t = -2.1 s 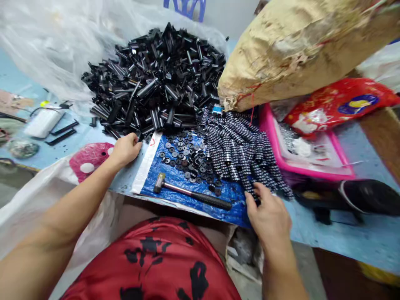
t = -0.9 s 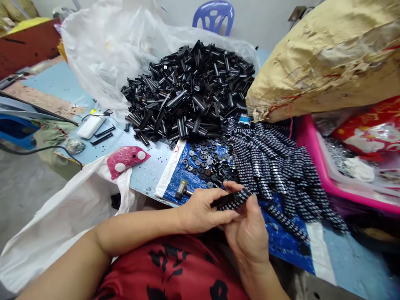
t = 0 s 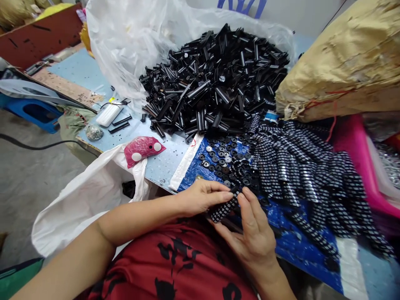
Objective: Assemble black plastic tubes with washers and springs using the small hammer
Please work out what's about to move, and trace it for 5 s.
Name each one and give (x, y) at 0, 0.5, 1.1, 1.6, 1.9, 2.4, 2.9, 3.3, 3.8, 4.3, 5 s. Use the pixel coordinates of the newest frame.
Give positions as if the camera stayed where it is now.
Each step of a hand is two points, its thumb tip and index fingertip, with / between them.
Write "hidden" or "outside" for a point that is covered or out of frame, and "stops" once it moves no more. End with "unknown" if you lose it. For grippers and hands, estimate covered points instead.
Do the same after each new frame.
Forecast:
small hammer with black grip: (227, 208) (237, 200) (208, 204) (225, 204) (228, 205) (229, 204) (229, 204) (229, 204) (229, 204) (229, 204) (245, 198)
glossy black plastic tube piece: (222, 200) (197, 168) (197, 173) (122, 187) hidden hidden hidden hidden hidden hidden hidden
black-and-white patterned plastic strip: (224, 208) (197, 169) (197, 175) (122, 190) hidden hidden hidden hidden hidden hidden hidden
glossy black plastic tube piece: hidden hidden hidden hidden hidden (175, 149) (186, 159) (229, 188) (232, 195) (232, 199) (199, 177)
black-and-white patterned plastic strip: hidden hidden hidden hidden hidden (310, 230) (294, 228) (271, 219) (243, 205) (233, 208) (199, 178)
left hand: (236, 197)/(235, 200) (200, 173)/(198, 171) (201, 184)/(194, 174) (153, 178)/(154, 171) (178, 126)/(177, 130) (176, 152)/(177, 152) (194, 159)/(190, 156) (246, 198)/(235, 201) (249, 206)/(237, 211) (249, 202)/(243, 201) (201, 185)/(198, 178)
right hand: (214, 217)/(240, 195) (236, 208)/(238, 197) (211, 210)/(208, 197) (224, 208)/(228, 200) (228, 210)/(230, 201) (310, 239)/(322, 228) (318, 217)/(283, 206) (294, 207)/(264, 197) (229, 221)/(271, 198) (220, 216)/(255, 198) (243, 206)/(243, 194)

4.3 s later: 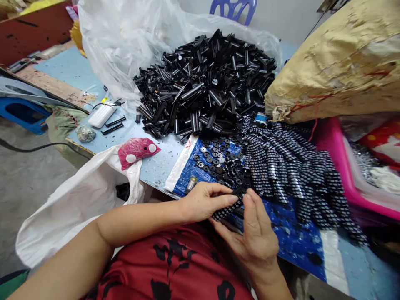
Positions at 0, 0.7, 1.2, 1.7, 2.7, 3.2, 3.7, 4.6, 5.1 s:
small hammer with black grip: (223, 205) (238, 197) (203, 205) (220, 204) (235, 208) stops
glossy black plastic tube piece: (226, 198) (194, 178) (195, 175) (115, 190) hidden hidden hidden hidden hidden
black-and-white patterned plastic strip: (227, 208) (195, 179) (195, 177) (116, 193) hidden hidden hidden hidden hidden
glossy black plastic tube piece: hidden hidden hidden hidden hidden hidden (204, 161) (271, 201) (250, 194)
black-and-white patterned plastic strip: hidden hidden hidden hidden (336, 218) (338, 225) (309, 243) (304, 221) (324, 252)
left hand: (242, 201)/(237, 200) (196, 186)/(194, 179) (198, 187)/(192, 177) (160, 149)/(156, 148) unknown
right hand: (215, 216)/(248, 197) (237, 205)/(237, 193) (205, 210)/(204, 198) (222, 209)/(225, 201) (320, 221)/(327, 213) (371, 245)/(318, 214) (348, 229)/(292, 211) (343, 219)/(305, 200) (304, 257)/(313, 222)

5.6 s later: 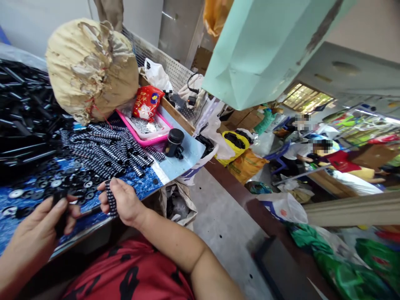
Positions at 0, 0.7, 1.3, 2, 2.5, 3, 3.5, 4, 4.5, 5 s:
small hammer with black grip: (81, 219) (81, 219) (81, 219) (83, 211) (48, 255) (85, 225) (95, 218) stops
glossy black plastic tube piece: (60, 211) (6, 238) outside (24, 245) (22, 243) hidden hidden hidden hidden hidden
black-and-white patterned plastic strip: (111, 199) (23, 220) (5, 257) (26, 247) (24, 244) hidden hidden hidden hidden hidden
glossy black plastic tube piece: hidden hidden hidden hidden hidden hidden outside outside outside (49, 216)
black-and-white patterned plastic strip: hidden hidden hidden hidden hidden hidden hidden (140, 171) (115, 183) (82, 205)
left hand: (72, 199)/(75, 205) (45, 231)/(49, 232) (2, 237)/(42, 232) (40, 246)/(33, 245) (46, 243)/(26, 246) outside outside outside outside/(3, 225) (71, 207)/(77, 209)
right hand: (115, 178)/(100, 189) (39, 247)/(53, 195) (46, 262)/(12, 228) (89, 215)/(85, 209) (56, 254)/(43, 248) (83, 228)/(85, 219) (143, 182)/(144, 176) (142, 177)/(149, 168) (125, 169)/(123, 177) (94, 182)/(95, 191)

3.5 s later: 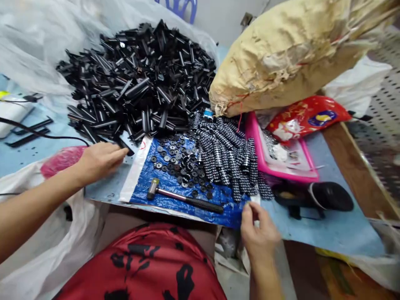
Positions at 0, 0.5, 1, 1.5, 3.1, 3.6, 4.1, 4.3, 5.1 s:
small hammer with black grip: (186, 200) (186, 200) (186, 200) (186, 200) (191, 194) (154, 214) (174, 202) (175, 204) (177, 205)
glossy black plastic tube piece: (124, 147) (120, 154) (142, 172) (180, 190) (150, 181) (149, 180) (40, 236) hidden hidden
black-and-white patterned plastic strip: hidden (245, 192) (232, 200) (202, 201) (150, 183) (149, 181) (44, 238) hidden hidden
left hand: (122, 157)/(125, 155) (124, 160)/(118, 156) (149, 167)/(152, 166) (192, 193)/(189, 193) (155, 190)/(149, 184) (156, 191)/(149, 181) (103, 192)/(111, 183) (106, 143)/(112, 142) (122, 158)/(116, 167)
right hand: (244, 209)/(247, 202) (240, 198)/(247, 190) (247, 190)/(226, 185) (218, 185)/(202, 183) (191, 200)/(191, 190) (168, 215)/(162, 203) (187, 206)/(187, 195) (189, 205)/(189, 196) (225, 171)/(229, 162)

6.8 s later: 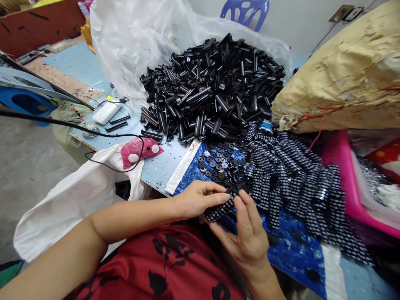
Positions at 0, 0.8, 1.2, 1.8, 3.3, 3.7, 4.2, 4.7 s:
small hammer with black grip: (228, 213) (242, 206) (217, 209) (209, 206) (218, 210) stops
glossy black plastic tube piece: (219, 200) (192, 178) (192, 178) (119, 199) hidden hidden hidden hidden
black-and-white patterned plastic strip: (219, 209) (192, 179) (192, 179) (119, 203) hidden hidden hidden hidden
glossy black plastic tube piece: hidden hidden hidden hidden (184, 142) (198, 175) (217, 190) (217, 194)
black-and-white patterned plastic strip: hidden hidden hidden hidden (248, 210) (233, 204) (227, 197) (219, 202)
left hand: (233, 198)/(231, 200) (195, 187)/(191, 178) (193, 189)/(188, 179) (158, 170)/(161, 168) (176, 147)/(176, 148) (205, 167)/(205, 172) (231, 206)/(224, 203) (228, 191)/(226, 195)
right hand: (213, 220)/(240, 201) (239, 213)/(239, 203) (216, 213)/(214, 200) (217, 214)/(217, 204) (258, 198)/(244, 195) (245, 186)/(229, 183) (212, 215)/(243, 185) (208, 214)/(238, 193)

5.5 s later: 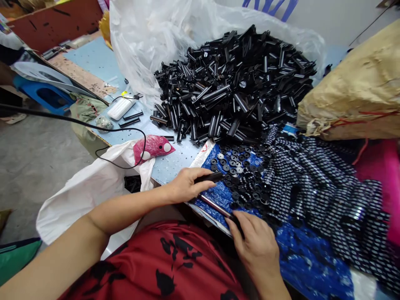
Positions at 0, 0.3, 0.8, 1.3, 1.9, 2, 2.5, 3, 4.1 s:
small hammer with black grip: (229, 216) (253, 211) (217, 212) (230, 218) stops
glossy black plastic tube piece: (209, 178) (202, 177) (203, 177) (111, 208) hidden hidden hidden hidden hidden
black-and-white patterned plastic strip: (209, 180) (202, 178) (204, 178) (111, 211) hidden hidden hidden hidden hidden
glossy black plastic tube piece: hidden hidden hidden hidden (185, 122) (201, 141) (210, 177) (215, 182) (239, 192)
black-and-white patterned plastic strip: hidden hidden hidden hidden (287, 201) (287, 201) (302, 225) (262, 208) (245, 206)
left hand: (216, 185)/(217, 181) (203, 187)/(200, 178) (205, 187)/(201, 177) (171, 144)/(172, 142) (186, 121)/(186, 121) (201, 136)/(199, 132) (206, 181)/(206, 181) (224, 181)/(221, 177) (252, 187)/(243, 201)
right hand: (228, 222)/(237, 209) (249, 215)/(251, 203) (218, 218)/(217, 205) (235, 227)/(236, 215) (278, 212)/(296, 204) (279, 211)/(298, 204) (312, 232)/(296, 205) (278, 192)/(252, 189) (225, 219)/(271, 203)

